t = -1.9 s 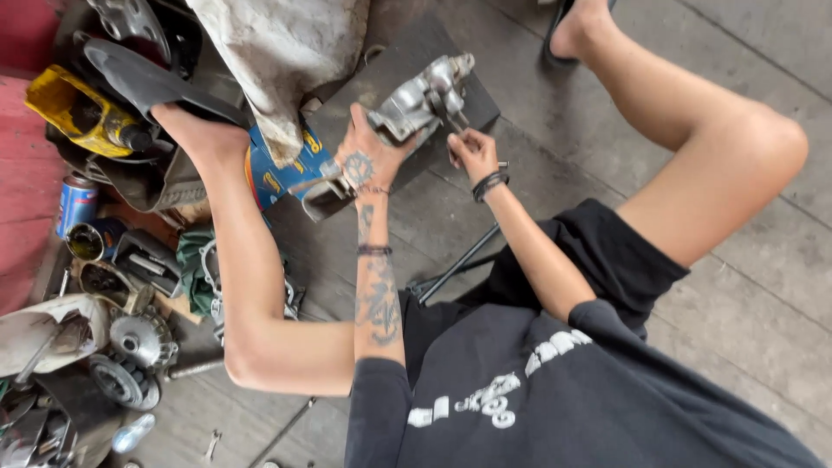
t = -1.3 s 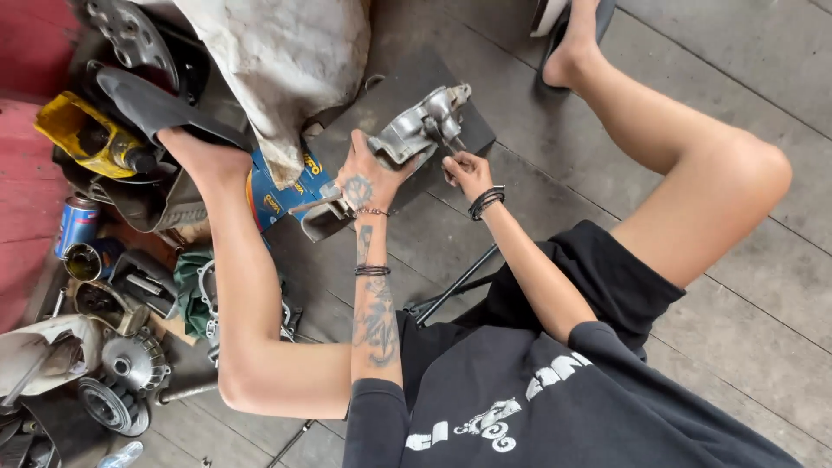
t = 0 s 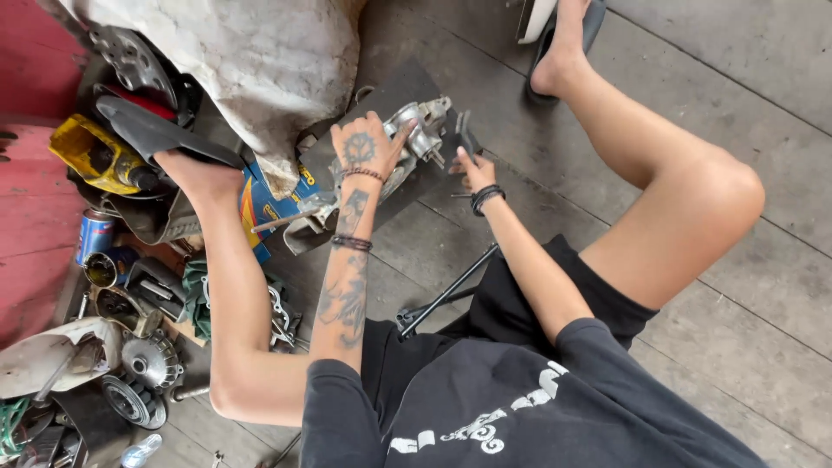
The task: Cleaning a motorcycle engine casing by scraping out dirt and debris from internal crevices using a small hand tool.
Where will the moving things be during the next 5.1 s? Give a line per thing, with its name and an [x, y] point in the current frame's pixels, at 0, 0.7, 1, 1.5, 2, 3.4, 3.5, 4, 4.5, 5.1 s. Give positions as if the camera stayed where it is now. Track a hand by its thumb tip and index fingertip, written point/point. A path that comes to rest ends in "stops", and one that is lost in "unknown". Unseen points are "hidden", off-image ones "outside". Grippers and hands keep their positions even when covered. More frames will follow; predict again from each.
silver metal engine casing: [397, 149] [391, 110] [375, 121] [372, 147] [364, 141] [390, 132] [387, 130] [384, 117] [386, 110] [391, 105]
black-handled wire brush: [465, 138] [448, 67] [425, 71] [413, 110] [405, 114] hidden hidden [392, 142] [410, 145] [412, 131]
left hand: [419, 125]/[376, 134] [377, 139]/[349, 155] [377, 154]/[347, 158] [366, 180]/[350, 205] [362, 188]/[347, 215] [402, 172]/[374, 172] [403, 170]/[377, 175] [391, 164]/[370, 182] [398, 159]/[376, 157] [412, 169]/[380, 160]
right hand: [458, 148]/[454, 160] [417, 108]/[421, 96] [402, 112]/[410, 110] [400, 146]/[422, 150] [390, 136]/[408, 142] [398, 87]/[430, 78] [387, 139]/[410, 111] [379, 145]/[400, 146] [385, 143]/[415, 141] [388, 135]/[406, 131]

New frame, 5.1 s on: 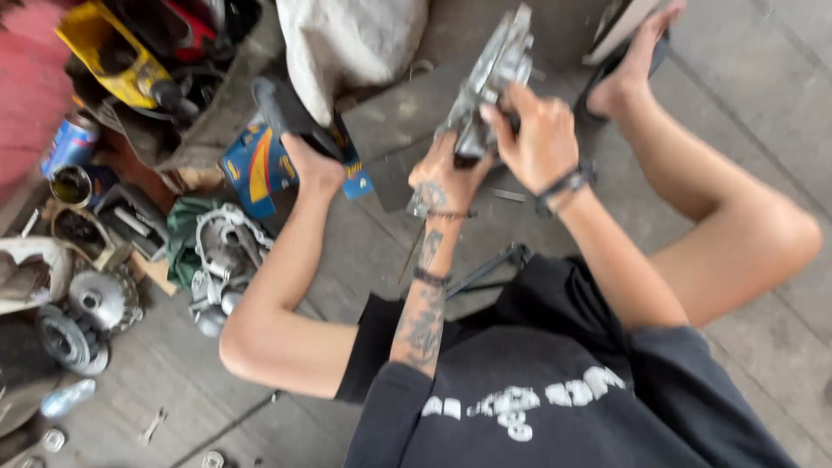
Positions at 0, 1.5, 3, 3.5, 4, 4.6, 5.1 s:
silver metal engine casing: [487, 85] [486, 105] [483, 86] [498, 98] [506, 97] [495, 99] [476, 104]
black-handled wire brush: [510, 114] [517, 153] [536, 132] [581, 139] [580, 138] [569, 131] [552, 98]
left hand: [487, 154]/[460, 137] [484, 158]/[454, 152] [487, 150]/[456, 153] [512, 150]/[467, 161] [521, 151]/[482, 149] [505, 151]/[464, 161] [483, 152]/[449, 159]
right hand: [484, 112]/[504, 112] [481, 150]/[508, 152] [478, 144]/[494, 139] [521, 127]/[553, 130] [535, 117]/[548, 131] [531, 102]/[550, 117] [513, 86]/[540, 88]

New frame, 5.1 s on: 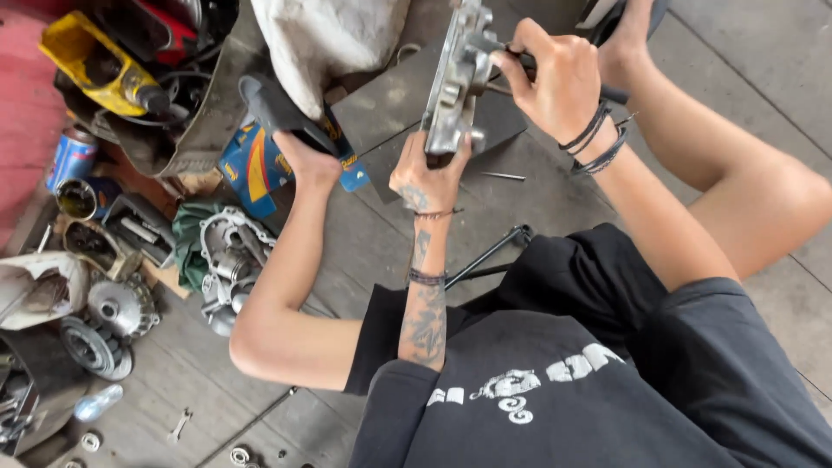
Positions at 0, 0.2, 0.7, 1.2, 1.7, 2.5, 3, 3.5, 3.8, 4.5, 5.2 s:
silver metal engine casing: [458, 81] [448, 82] [436, 88] [458, 96] [460, 92] [479, 77] [483, 77] [488, 69] [487, 74] [481, 77] [493, 97]
black-handled wire brush: [536, 68] [506, 137] [502, 130] [494, 165] [542, 133] [504, 146] [494, 139] [489, 121] [483, 120] [501, 134] [528, 148]
left hand: [468, 131]/[435, 141] [458, 138]/[428, 149] [443, 149]/[409, 153] [459, 160]/[424, 168] [447, 149]/[417, 151] [476, 131]/[451, 136] [476, 136]/[446, 130] [477, 131]/[448, 130] [479, 129]/[447, 130] [471, 132]/[442, 129] [502, 141]/[467, 138]
right hand: [493, 59]/[523, 58] [476, 128]/[489, 132] [463, 129]/[480, 128] [456, 173]/[438, 132] [500, 133]/[502, 108] [497, 137]/[494, 131] [478, 126]/[471, 120] [473, 112]/[473, 107] [466, 106]/[470, 111] [485, 127]/[483, 122] [505, 129]/[505, 124]

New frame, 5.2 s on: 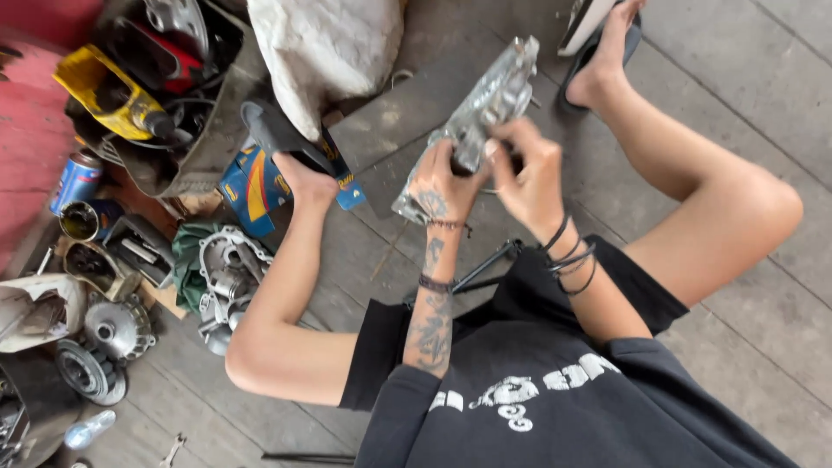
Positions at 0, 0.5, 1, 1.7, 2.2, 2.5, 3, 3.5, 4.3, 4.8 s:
silver metal engine casing: [481, 114] [472, 112] [472, 106] [450, 96] [431, 104] [432, 113] [433, 127] [451, 122] [448, 106] [453, 102]
black-handled wire brush: [514, 159] [500, 161] [488, 149] [458, 144] [465, 151] [474, 127] [476, 103] [512, 102] [478, 119] [510, 98]
left hand: [490, 155]/[458, 152] [479, 161]/[438, 157] [480, 155]/[454, 156] [453, 153]/[423, 153] [444, 158]/[411, 157] [449, 149]/[414, 140] [446, 150]/[418, 142] [462, 150]/[439, 142] [457, 153]/[431, 148] [459, 154]/[434, 154]
right hand: [492, 141]/[491, 137] [482, 154]/[482, 148] [474, 137]/[473, 136] [441, 133]/[443, 132] [448, 148]/[444, 144] [452, 118]/[453, 112] [454, 94]/[458, 89] [495, 92]/[492, 86] [457, 124]/[460, 119] [514, 99]/[521, 74]

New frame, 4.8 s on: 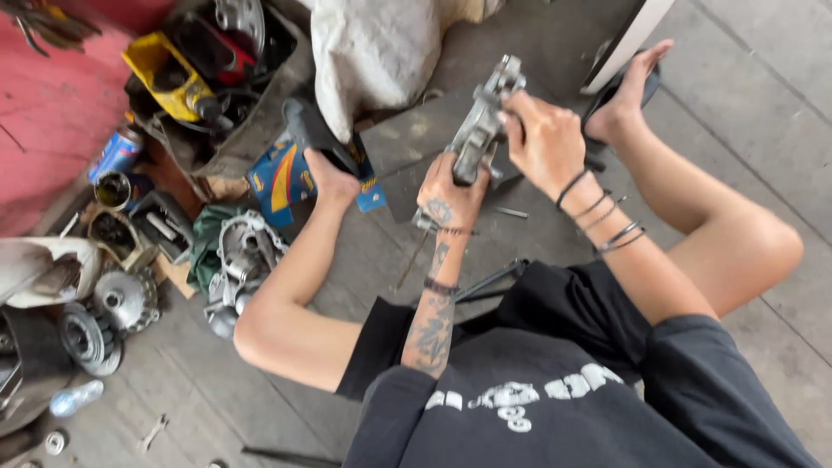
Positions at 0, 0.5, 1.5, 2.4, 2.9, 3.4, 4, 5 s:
silver metal engine casing: [482, 124] [480, 134] [473, 132] [475, 134] [477, 132] [476, 132] [476, 139] [468, 135]
black-handled wire brush: [533, 127] [530, 163] [525, 173] [522, 169] [516, 189] [508, 177] [538, 108] [509, 131]
left hand: [482, 171]/[459, 168] [479, 167]/[457, 170] [469, 167]/[447, 171] [468, 169]/[446, 174] [467, 171]/[444, 179] [463, 167]/[443, 178] [466, 169]/[449, 184] [473, 164]/[451, 175]
right hand: [536, 129]/[545, 108] [499, 142]/[503, 139] [547, 73]/[547, 70] [559, 81]/[560, 74] [503, 187]/[504, 170] [493, 183]/[468, 148] [495, 122]/[519, 120] [477, 135]/[493, 117]

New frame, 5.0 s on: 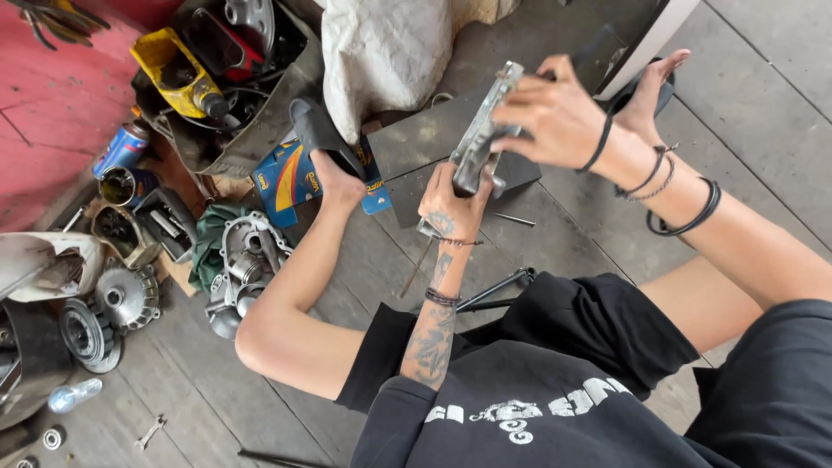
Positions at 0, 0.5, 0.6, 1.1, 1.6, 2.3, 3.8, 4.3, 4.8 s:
silver metal engine casing: [484, 134] [485, 128] [483, 137] [490, 128] [487, 125] [488, 122] [495, 117] [481, 109] [446, 131]
black-handled wire brush: [526, 130] [537, 83] [523, 137] [543, 104] [532, 105] [530, 170] [545, 156] [569, 155] [498, 131]
left hand: [488, 164]/[465, 174] [485, 166]/[463, 172] [489, 165]/[465, 176] [504, 160]/[470, 180] [497, 161]/[468, 179] [491, 169]/[469, 173] [504, 169]/[469, 168] [476, 153]/[450, 159] [400, 151]/[412, 168]
right hand: [493, 134]/[511, 115] [502, 108]/[516, 101] [487, 118]/[513, 106] [496, 128]/[517, 109] [493, 124]/[515, 102] [485, 154]/[503, 157] [509, 156]/[527, 153] [526, 146]/[551, 153] [489, 126]/[488, 124]

